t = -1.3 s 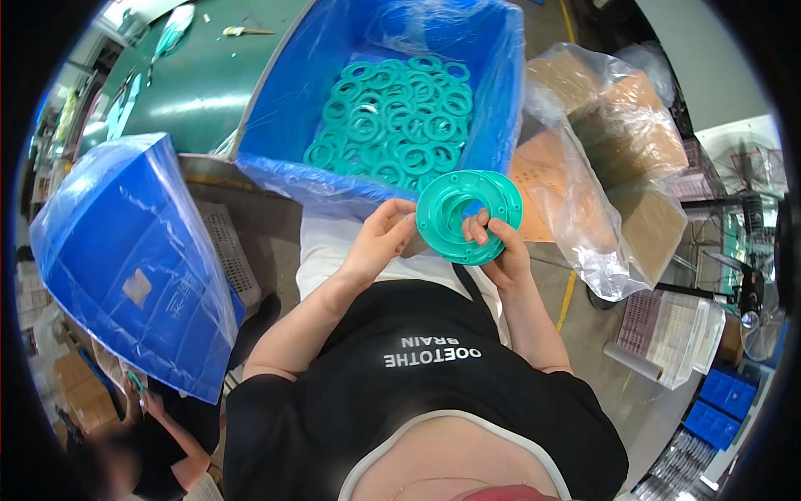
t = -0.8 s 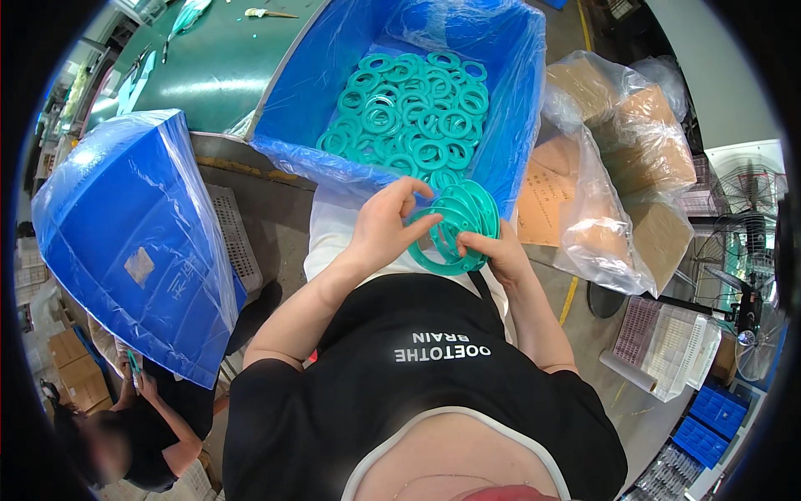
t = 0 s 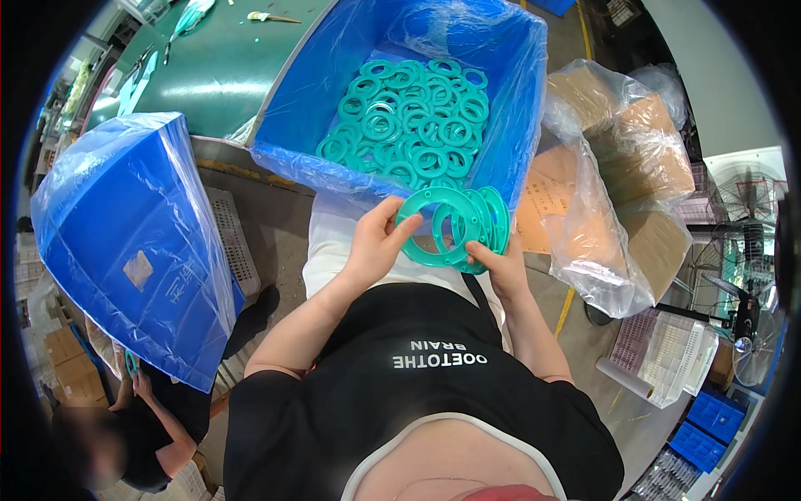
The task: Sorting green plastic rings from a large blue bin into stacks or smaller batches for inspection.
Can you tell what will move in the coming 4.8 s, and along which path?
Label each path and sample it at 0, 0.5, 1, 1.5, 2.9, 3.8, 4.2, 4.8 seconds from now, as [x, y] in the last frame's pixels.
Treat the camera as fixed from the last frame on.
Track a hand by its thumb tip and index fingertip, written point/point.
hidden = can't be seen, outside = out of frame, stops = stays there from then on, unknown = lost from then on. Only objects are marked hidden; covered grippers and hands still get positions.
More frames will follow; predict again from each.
bunch of green plastic rings: [478, 227] [563, 193] [483, 211] [482, 217] [478, 215] [495, 214] [530, 203] [483, 209]
green plastic ring: [438, 227] [663, 177] hidden hidden hidden hidden hidden hidden
green plastic ring: hidden hidden [445, 218] [446, 206] [451, 211] [461, 212] [646, 199] hidden
left hand: [415, 217]/[417, 215] [404, 203]/[416, 205] [416, 206]/[428, 218] [422, 224]/[434, 229] [418, 214]/[425, 216] [428, 239]/[445, 238] [442, 236]/[449, 245] [426, 228]/[439, 233]
right hand: [469, 244]/[471, 236] [590, 202]/[580, 197] [478, 222]/[477, 215] [468, 229]/[470, 223] [476, 223]/[476, 213] [492, 227]/[500, 215] [556, 204]/[548, 206] [482, 218]/[480, 204]

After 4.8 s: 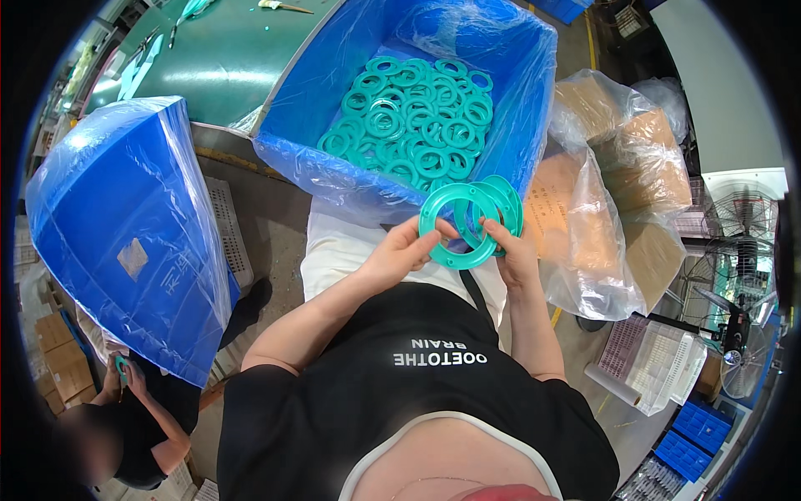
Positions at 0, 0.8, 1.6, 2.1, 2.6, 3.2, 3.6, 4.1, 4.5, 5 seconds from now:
bunch of green plastic rings: [489, 213] [507, 214] [471, 227] [484, 213] [485, 218] [524, 214] [465, 247] [466, 238] [464, 245] [465, 249]
green plastic ring: [458, 225] [464, 229] [454, 253] [446, 243] [449, 249] [637, 188] hidden hidden hidden hidden
left hand: [434, 229]/[445, 235] [441, 249]/[450, 246] [442, 236]/[440, 232] [427, 220]/[435, 237] [426, 225]/[423, 222] [435, 227]/[446, 225] [453, 240]/[453, 233] [441, 236]/[434, 228] [454, 247]/[462, 257] [431, 216]/[433, 223]
right hand: [488, 222]/[487, 208] [493, 232]/[500, 227] [459, 267]/[464, 247] [476, 229]/[474, 233] [474, 234]/[477, 238] [580, 216]/[540, 219] [489, 222]/[469, 268] [495, 213]/[474, 237] [484, 219]/[478, 230] [488, 219]/[480, 231]

